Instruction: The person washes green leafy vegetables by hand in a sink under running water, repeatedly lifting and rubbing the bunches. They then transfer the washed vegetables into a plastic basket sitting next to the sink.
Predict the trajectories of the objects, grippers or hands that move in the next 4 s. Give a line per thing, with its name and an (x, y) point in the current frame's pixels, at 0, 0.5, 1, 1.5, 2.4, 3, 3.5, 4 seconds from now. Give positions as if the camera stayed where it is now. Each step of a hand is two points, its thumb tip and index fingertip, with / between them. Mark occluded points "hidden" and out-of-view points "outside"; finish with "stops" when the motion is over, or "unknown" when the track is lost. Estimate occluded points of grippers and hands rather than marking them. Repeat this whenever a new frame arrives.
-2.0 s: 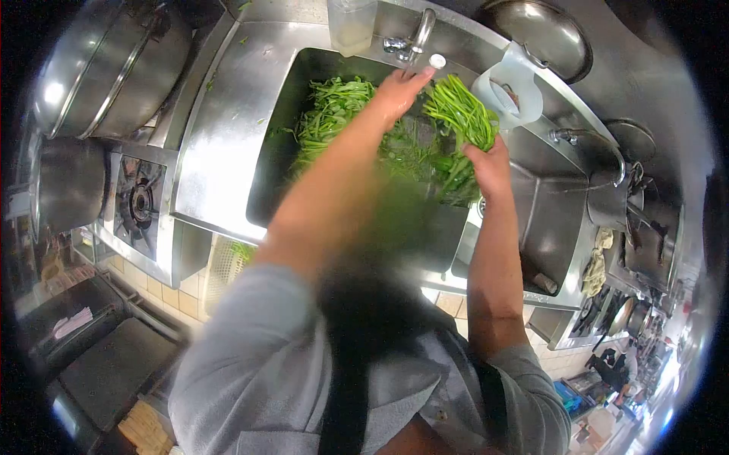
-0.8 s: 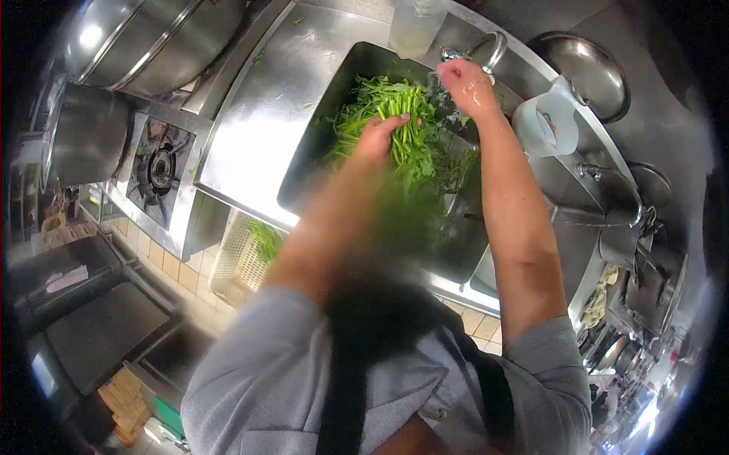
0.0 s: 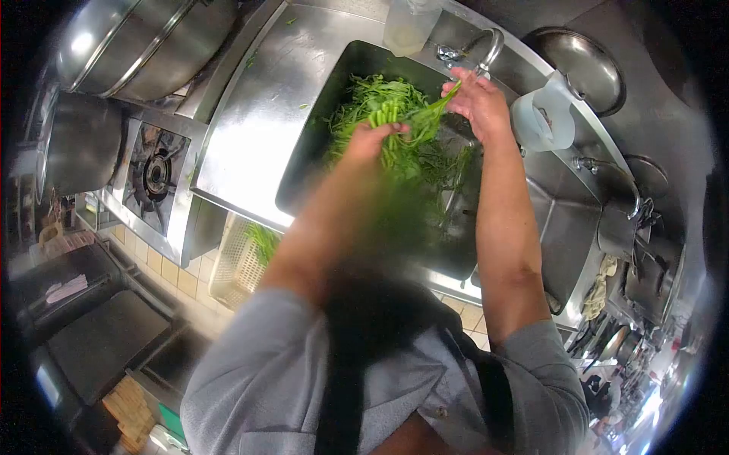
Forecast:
bunch of leafy greens: (396, 139) (401, 119) (416, 119) (417, 122) (425, 131) (422, 136) (417, 118) (421, 113)
bunch of leafy greens: (437, 107) (435, 132) (441, 139) (449, 143) (463, 150) (460, 152) (463, 138) (449, 131)
left hand: (396, 122)/(402, 121) (418, 93)/(413, 87) (431, 98)/(428, 90) (431, 99)/(428, 88) (443, 89)/(426, 97) (430, 104)/(421, 107) (438, 94)/(434, 85) (445, 86)/(443, 79)
right hand: (462, 72)/(453, 69) (439, 84)/(434, 86) (442, 107)/(437, 109) (463, 107)/(465, 98) (442, 104)/(441, 102) (452, 100)/(449, 99) (461, 81)/(457, 84) (454, 99)/(449, 97)

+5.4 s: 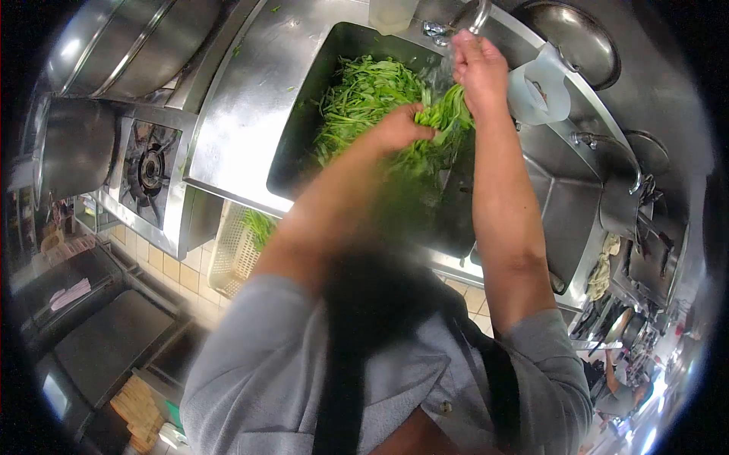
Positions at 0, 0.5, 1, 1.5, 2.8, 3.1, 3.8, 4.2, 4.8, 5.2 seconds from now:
bunch of leafy greens: (433, 127) (409, 126) (404, 124) (391, 124) (393, 124) (388, 103) (396, 104) (410, 118) (405, 95) (404, 100)
bunch of leafy greens: (458, 105) (446, 144) (458, 132) (473, 108) (443, 130) (460, 131) (466, 115) (450, 129) (453, 119) (454, 125)
left hand: (442, 135)/(432, 116) (421, 111)/(403, 95) (420, 105)/(414, 91) (399, 113)/(394, 101) (402, 89)/(397, 85) (401, 74)/(397, 69) (420, 76)/(407, 70) (431, 91)/(401, 81) (427, 66)/(418, 54) (434, 67)/(425, 59)
right hand: (461, 33)/(452, 38) (417, 102)/(420, 103) (443, 77)/(451, 74) (485, 55)/(480, 50) (415, 96)/(421, 89) (440, 93)/(440, 86) (484, 72)/(479, 72) (447, 67)/(445, 64) (436, 58)/(437, 58) (436, 76)/(439, 68)

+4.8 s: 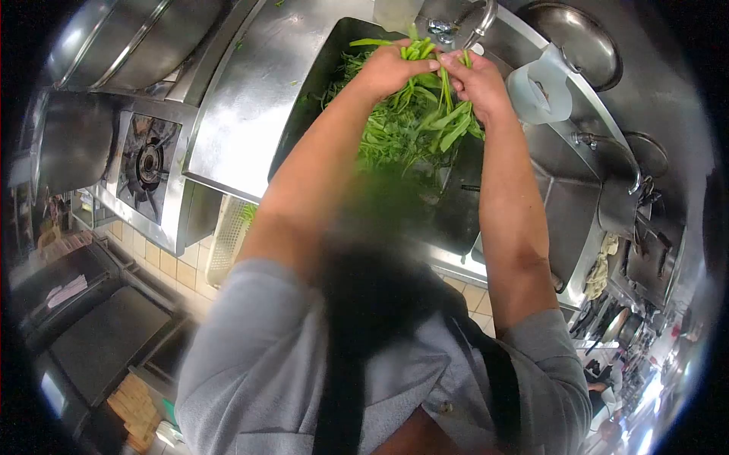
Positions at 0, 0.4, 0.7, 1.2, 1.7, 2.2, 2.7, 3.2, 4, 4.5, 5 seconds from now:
bunch of leafy greens: (410, 91) (410, 96) (408, 100) (412, 119) (379, 97) (419, 92) (411, 93) (415, 98) (408, 101) (379, 101) (413, 85)
bunch of leafy greens: (458, 116) (459, 122) (453, 126) (446, 131) (482, 112) (465, 123) (457, 124) (450, 126) (452, 123) (469, 110) (458, 126)
left hand: (434, 63)/(424, 51) (441, 63)/(431, 56) (435, 62)/(429, 58) (437, 85)/(409, 71) (399, 72)/(385, 61) (438, 58)/(427, 43) (434, 59)/(431, 54) (429, 57)/(427, 57) (421, 62)/(417, 60) (387, 87)/(381, 80) (438, 65)/(433, 62)
right hand: (443, 55)/(443, 56) (442, 73)/(445, 65) (440, 69)/(446, 66) (430, 68)/(432, 68) (484, 44)/(484, 46) (450, 62)/(450, 63) (452, 71)/(451, 72) (432, 65)/(438, 68) (430, 62)/(433, 66) (469, 42)/(465, 43) (436, 60)/(433, 63)

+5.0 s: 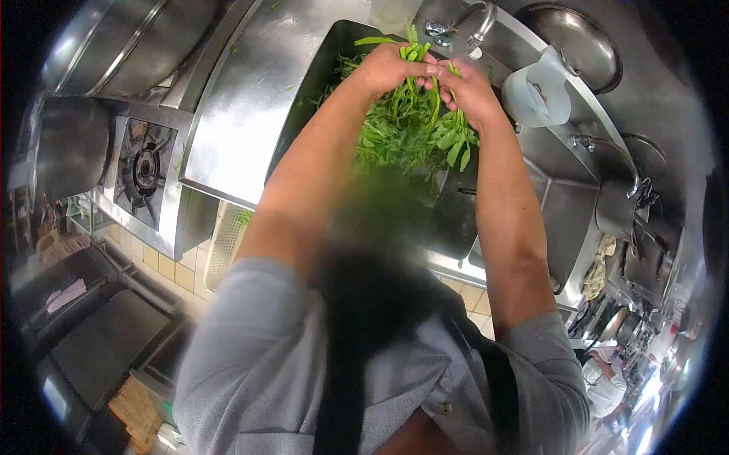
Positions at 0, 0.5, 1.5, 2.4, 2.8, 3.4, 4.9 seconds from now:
bunch of leafy greens: (410, 91) (386, 81) (416, 119) (404, 90) (406, 100) (379, 95) (414, 98)
bunch of leafy greens: (456, 132) (478, 146) (450, 138) (460, 133) (451, 133) (473, 118) (456, 125)
left hand: (436, 70)/(430, 66) (405, 56)/(398, 52) (439, 91)/(420, 73) (428, 55)/(425, 55) (424, 64)/(418, 63) (387, 60)/(380, 62) (432, 69)/(428, 63)
right hand: (433, 65)/(430, 67) (455, 102)/(457, 92) (436, 69)/(436, 70) (443, 76)/(443, 74) (435, 80)/(436, 73) (494, 68)/(488, 75) (437, 79)/(436, 76)

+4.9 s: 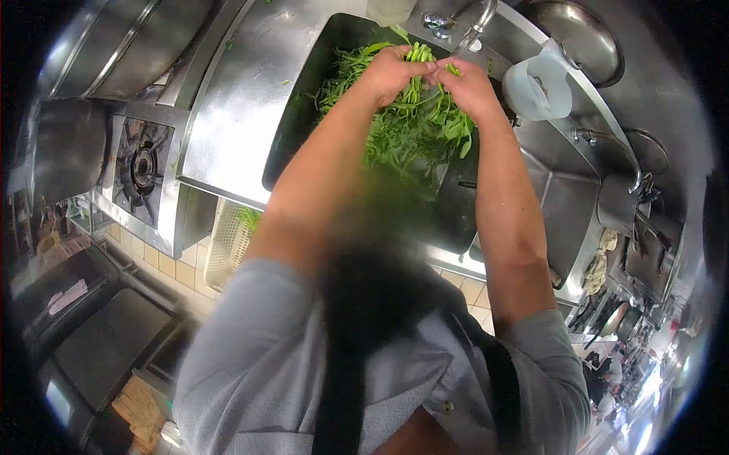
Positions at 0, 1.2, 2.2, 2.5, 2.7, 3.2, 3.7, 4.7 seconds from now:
bunch of leafy greens: (412, 91) (403, 120) (430, 98) (394, 92) (393, 89) (377, 98) (406, 77) (392, 84)
bunch of leafy greens: (456, 118) (432, 152) (463, 115) (466, 88) (464, 95) (475, 100) (462, 113) (464, 119)
left hand: (431, 61)/(427, 55) (410, 80)/(407, 82) (453, 73)/(430, 51) (408, 64)/(382, 54) (409, 60)/(396, 51) (389, 69)/(374, 62) (435, 48)/(421, 41) (406, 58)/(399, 50)
right hand: (436, 71)/(435, 69) (415, 97)/(415, 94) (447, 61)/(452, 62) (492, 39)/(486, 38) (483, 36)/(475, 39) (469, 36)/(467, 39) (446, 52)/(445, 56) (477, 54)/(473, 57)

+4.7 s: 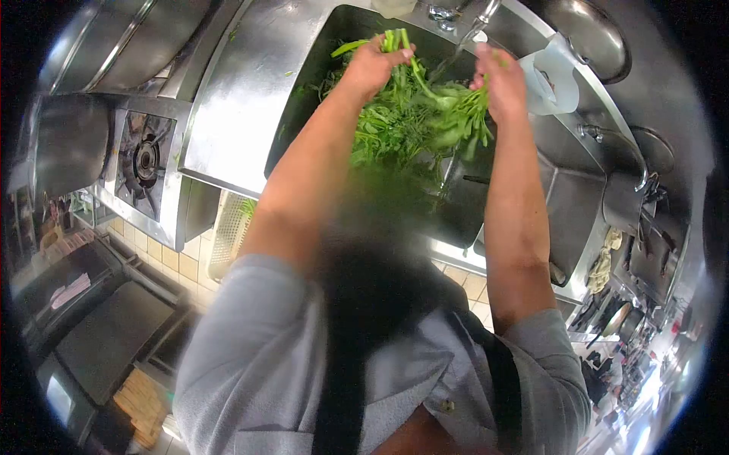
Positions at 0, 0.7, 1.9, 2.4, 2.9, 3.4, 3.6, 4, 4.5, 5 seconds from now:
bunch of leafy greens: (396, 75) (376, 87) (412, 85) (392, 57) (416, 69) (407, 65) (414, 74) (410, 38) (458, 39) (451, 45)
bunch of leafy greens: (469, 111) (496, 101) (475, 106) (459, 97) (475, 99) (457, 112) (446, 104) (451, 117) (471, 123) (466, 124)
left hand: (411, 49)/(403, 41) (392, 83)/(380, 69) (435, 81)/(430, 73) (418, 59)/(414, 48) (432, 77)/(430, 65) (420, 68)/(422, 65) (420, 77)/(421, 73) (440, 59)/(435, 49) (461, 77)/(462, 50) (455, 80)/(449, 43)
right hand: (483, 46)/(478, 49) (504, 34)/(508, 36) (475, 44)/(473, 47) (469, 35)/(464, 41) (491, 39)/(485, 39) (455, 44)/(453, 43) (459, 41)/(452, 40) (432, 54)/(433, 53) (455, 61)/(458, 64) (453, 63)/(455, 65)

